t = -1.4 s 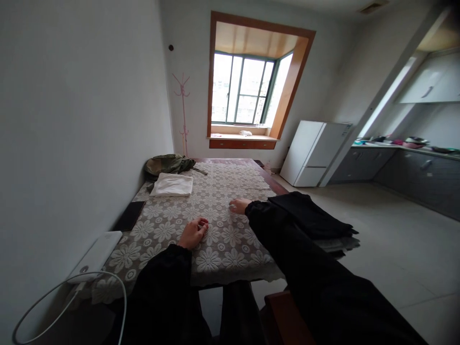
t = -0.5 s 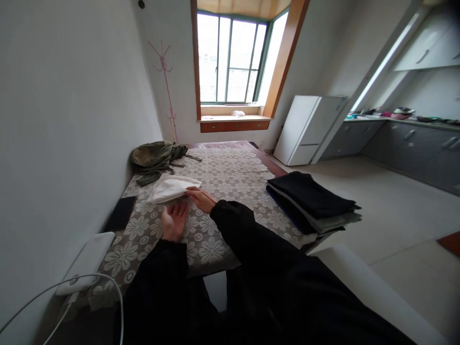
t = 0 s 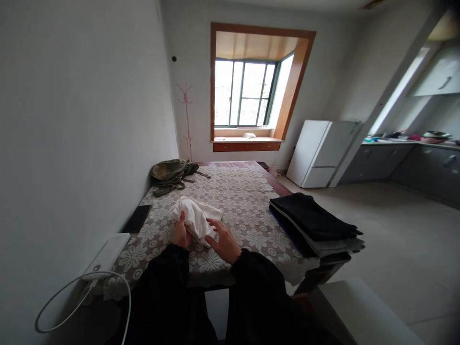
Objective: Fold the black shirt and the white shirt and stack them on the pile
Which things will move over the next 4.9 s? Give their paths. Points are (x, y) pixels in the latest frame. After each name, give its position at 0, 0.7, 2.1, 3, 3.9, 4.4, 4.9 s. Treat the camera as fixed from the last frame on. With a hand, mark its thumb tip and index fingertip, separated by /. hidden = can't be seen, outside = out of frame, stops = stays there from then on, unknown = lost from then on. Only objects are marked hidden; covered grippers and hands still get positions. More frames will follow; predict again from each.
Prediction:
white T-shirt with dark print: (196, 218) (202, 220) (208, 226) (207, 230) (212, 266) (208, 264) (215, 276)
left hand: (185, 212)/(195, 212) (203, 232)/(200, 216) (167, 235)/(163, 221) (173, 216)/(175, 215) (153, 317)/(159, 321) (159, 326)/(159, 333) (165, 286)/(169, 286)

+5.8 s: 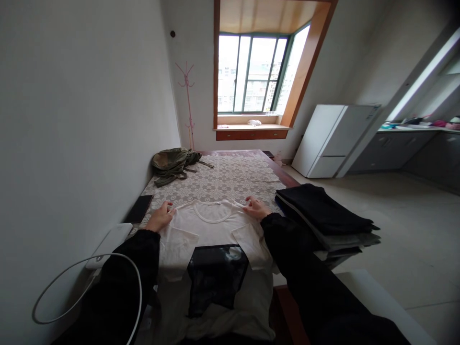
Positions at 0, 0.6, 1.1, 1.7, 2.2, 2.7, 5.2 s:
white T-shirt with dark print: (216, 266) (215, 264) (213, 245) (214, 248) (214, 248) (214, 257) (217, 267)
left hand: (174, 211)/(173, 208) (170, 206)/(179, 199) (169, 179)/(177, 173) (177, 199)/(177, 192) (150, 272)/(154, 265) (149, 273)/(151, 267) unknown
right hand: (246, 209)/(245, 203) (256, 200)/(243, 198) (254, 176)/(243, 171) (246, 196)/(244, 186) (283, 267)/(278, 272) (278, 271)/(281, 274) (270, 258)/(263, 259)

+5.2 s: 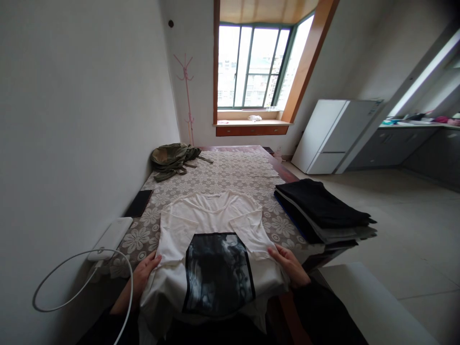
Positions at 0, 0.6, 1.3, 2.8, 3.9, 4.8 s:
right hand: (267, 250)/(261, 252) (261, 230)/(256, 217) (258, 222)/(252, 203) (245, 303)/(245, 288) (273, 311)/(267, 312) (244, 301)/(241, 301)

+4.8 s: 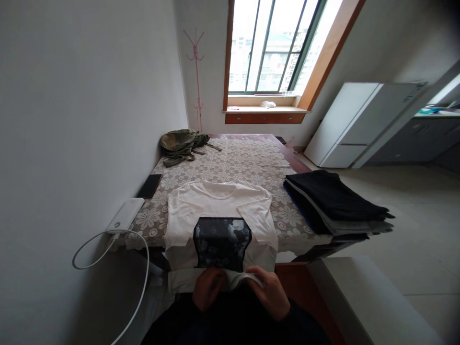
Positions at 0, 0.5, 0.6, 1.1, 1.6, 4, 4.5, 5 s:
white T-shirt with dark print: (222, 238) (222, 236) (221, 236) (222, 237) (222, 237) hidden hidden (220, 285)
left hand: (224, 282)/(226, 278) (230, 282)/(233, 277) (225, 279)/(229, 276) (215, 291)/(221, 281) (165, 275)/(168, 271) unknown
right hand: (246, 278)/(243, 278) (242, 282)/(239, 282) (249, 280)/(245, 280) (270, 270)/(267, 269) (290, 272)/(286, 268) unknown

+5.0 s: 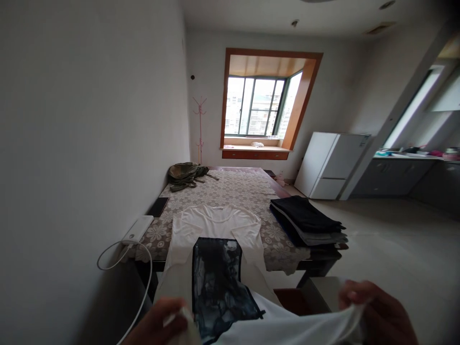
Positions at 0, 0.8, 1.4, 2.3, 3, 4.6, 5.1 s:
white T-shirt with dark print: (218, 273) (216, 231) (216, 235) (216, 235) (216, 235) (218, 237) (218, 239)
left hand: (182, 299)/(182, 299) (177, 193)/(176, 199) (180, 200)/(179, 202) (169, 203)/(162, 195) (195, 222)/(194, 212) (172, 266)/(168, 276) (169, 270)/(161, 276)
right hand: (340, 287)/(338, 290) (259, 197)/(258, 198) (254, 203)/(253, 203) (253, 205)/(253, 204) (242, 218)/(240, 210) (265, 280)/(263, 282) (270, 280)/(270, 287)

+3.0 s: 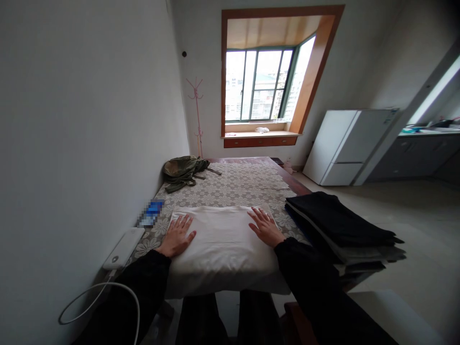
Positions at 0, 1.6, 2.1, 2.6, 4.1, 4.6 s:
white T-shirt with dark print: (223, 247) (224, 250) (223, 256) (226, 264) (225, 255) (222, 231)
left hand: (194, 233)/(193, 219) (164, 304)/(162, 312) (159, 315)/(151, 316) (145, 317)/(148, 317) (143, 283)/(148, 282) (168, 211)/(169, 213)
right hand: (252, 225)/(248, 214) (288, 310)/(284, 307) (297, 317)/(295, 321) (321, 316)/(315, 309) (329, 290)/(321, 287) (277, 201)/(273, 205)

